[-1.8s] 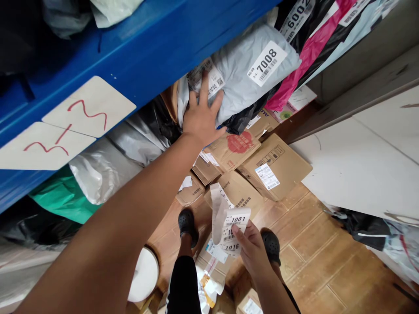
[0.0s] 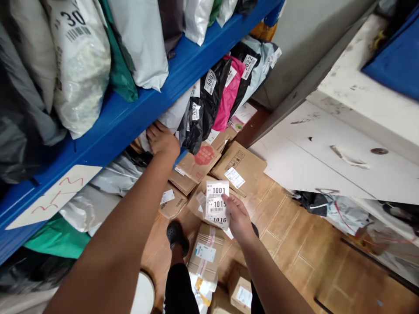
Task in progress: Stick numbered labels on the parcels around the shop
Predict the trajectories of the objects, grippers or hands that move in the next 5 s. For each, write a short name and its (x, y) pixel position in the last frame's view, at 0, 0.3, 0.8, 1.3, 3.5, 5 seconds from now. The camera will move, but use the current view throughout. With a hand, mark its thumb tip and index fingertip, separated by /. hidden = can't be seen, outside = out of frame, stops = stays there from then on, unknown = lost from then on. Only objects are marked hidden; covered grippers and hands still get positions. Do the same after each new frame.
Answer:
strip of numbered labels: (217, 205) (218, 204) (197, 209) (191, 215) hidden hidden
light grey mailer bag 7008: (175, 113) (171, 128) (171, 128) (171, 128) hidden hidden
left hand: (186, 129)/(156, 121) (213, 190)/(214, 187) (193, 203)/(195, 198) (189, 210)/(195, 211) unknown
right hand: (224, 196)/(217, 197) (222, 195)/(216, 196) (201, 204)/(207, 209) (190, 199)/(193, 198) unknown

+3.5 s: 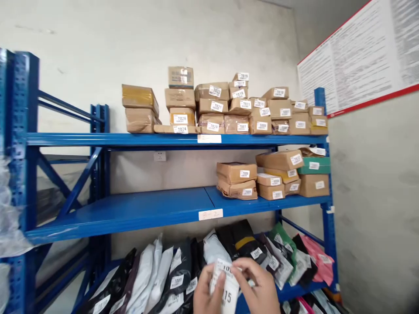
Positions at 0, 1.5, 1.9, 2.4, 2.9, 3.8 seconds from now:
strip of numbered labels: (226, 292) (143, 168) (148, 166) (142, 163) (134, 168) (119, 182)
white label 1001: (225, 267) (180, 99) stops
white label 1002: hidden (158, 131) (159, 126) (183, 78) (168, 84) (168, 83)
white label 1003: hidden hidden hidden (143, 134) (134, 136) (118, 142)
white label 1004: hidden hidden hidden (148, 144) (140, 146) (129, 149)
left hand: (223, 273)/(223, 276) (149, 133)/(153, 133) (150, 129)/(154, 134) (144, 140)/(147, 145) (133, 142)/(139, 143) (120, 145)/(125, 151)
right hand: (233, 272)/(231, 271) (145, 129)/(147, 125) (153, 123)/(155, 123) (176, 80)/(178, 78) (156, 93)/(161, 91) (122, 139)/(127, 133)

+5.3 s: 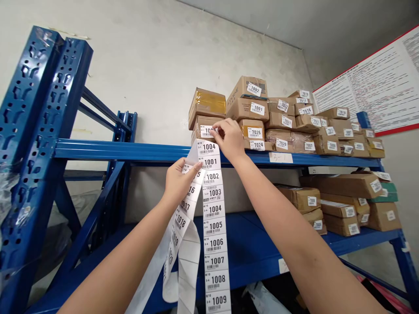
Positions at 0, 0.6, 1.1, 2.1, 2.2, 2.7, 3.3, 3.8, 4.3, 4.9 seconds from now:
strip of numbered labels: (203, 214) (207, 215) (190, 223) (205, 243) (208, 242) (209, 241) (207, 236) (220, 254) (341, 277) outside
cardboard box with yellow tape: (208, 104) (208, 104) (208, 104) (220, 82) (224, 86) (230, 94) (214, 97) (213, 106) (213, 106) hidden
white label 1004: (208, 149) (211, 144) (207, 105) (222, 114) (222, 113) (222, 111) (222, 109) (225, 106) hidden hidden
left hand: (202, 165)/(198, 167) (209, 151)/(204, 160) (188, 168)/(176, 181) (201, 180)/(188, 195) (202, 179)/(188, 195) (202, 178)/(189, 194) (202, 180)/(189, 196) (210, 192)/(199, 208) (316, 247)/(295, 234) outside
right hand: (213, 130)/(213, 126) (215, 141)/(216, 140) (208, 99)/(213, 98) (206, 117)/(226, 85) (210, 125)/(240, 95) (215, 131)/(261, 109) (207, 112)/(241, 78) (237, 155)/(228, 148) (363, 246)/(366, 240) outside

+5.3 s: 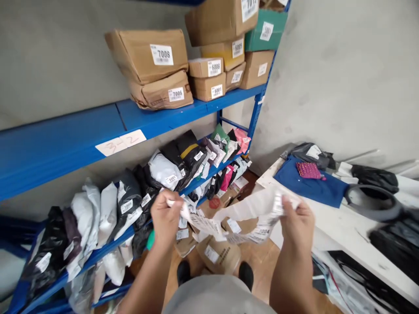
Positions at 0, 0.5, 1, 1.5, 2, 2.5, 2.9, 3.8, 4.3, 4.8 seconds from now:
strip of numbered labels: (232, 225) (236, 213) (233, 203) (221, 205) (214, 207) (216, 212) (216, 206) (197, 201) (200, 204) (199, 205)
white mailer bag: hidden hidden hidden hidden hidden (196, 184) (202, 187) (198, 193) stops
left hand: (181, 199)/(175, 204) (238, 212)/(233, 216) (224, 189)/(224, 188) (208, 184)/(209, 180) unknown
right hand: (283, 197)/(284, 194) (240, 206)/(239, 213) (235, 202)/(233, 202) (223, 204)/(221, 205) (216, 206)/(215, 207) (218, 211)/(217, 212) (218, 204)/(217, 205) (198, 199)/(198, 198) stops

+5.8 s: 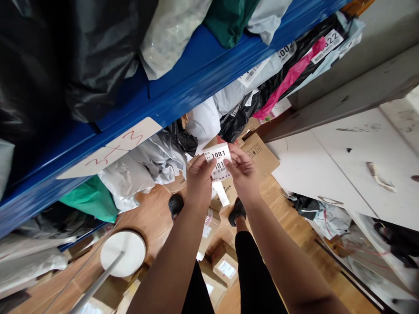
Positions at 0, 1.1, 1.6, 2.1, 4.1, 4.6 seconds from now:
strip of numbered labels: (219, 166) (228, 169) (211, 143) (218, 153) (210, 139) (212, 159)
brown paper envelope: (184, 121) hidden hidden hidden (199, 112) (204, 108)
white label 1001: (218, 155) (228, 153) (200, 123) (199, 121) hidden hidden
white label 1002: hidden (229, 168) hidden hidden (205, 114) hidden
right hand: (226, 161)/(229, 146) (234, 154)/(235, 156) (202, 118)/(208, 127) (206, 114)/(225, 115) (206, 90)/(212, 98) unknown

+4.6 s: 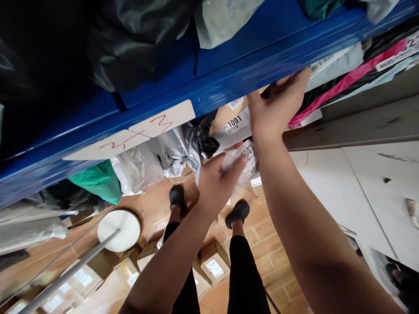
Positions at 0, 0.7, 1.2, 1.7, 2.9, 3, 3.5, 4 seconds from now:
strip of numbered labels: (241, 164) (210, 167) (224, 161) (227, 140) (223, 210) (223, 192) (201, 186) (194, 172)
brown paper envelope: (238, 102) (252, 96) stops
small black mailer bag: (205, 133) (221, 128) (218, 121) (218, 121) (226, 117) (231, 123) stops
crumpled grey mailer bag: (177, 150) (177, 150) (177, 150) (177, 150) (177, 150) (177, 150) (192, 138) (175, 146)
white label 1003: hidden hidden (219, 148) (228, 134) (225, 138) (229, 134) stops
left hand: (242, 158)/(239, 164) (213, 173)/(213, 167) (223, 157)/(220, 158) (215, 131)/(228, 140) (212, 190)/(211, 194) (210, 191)/(209, 196) (181, 176)/(185, 174) (182, 159)/(188, 161)

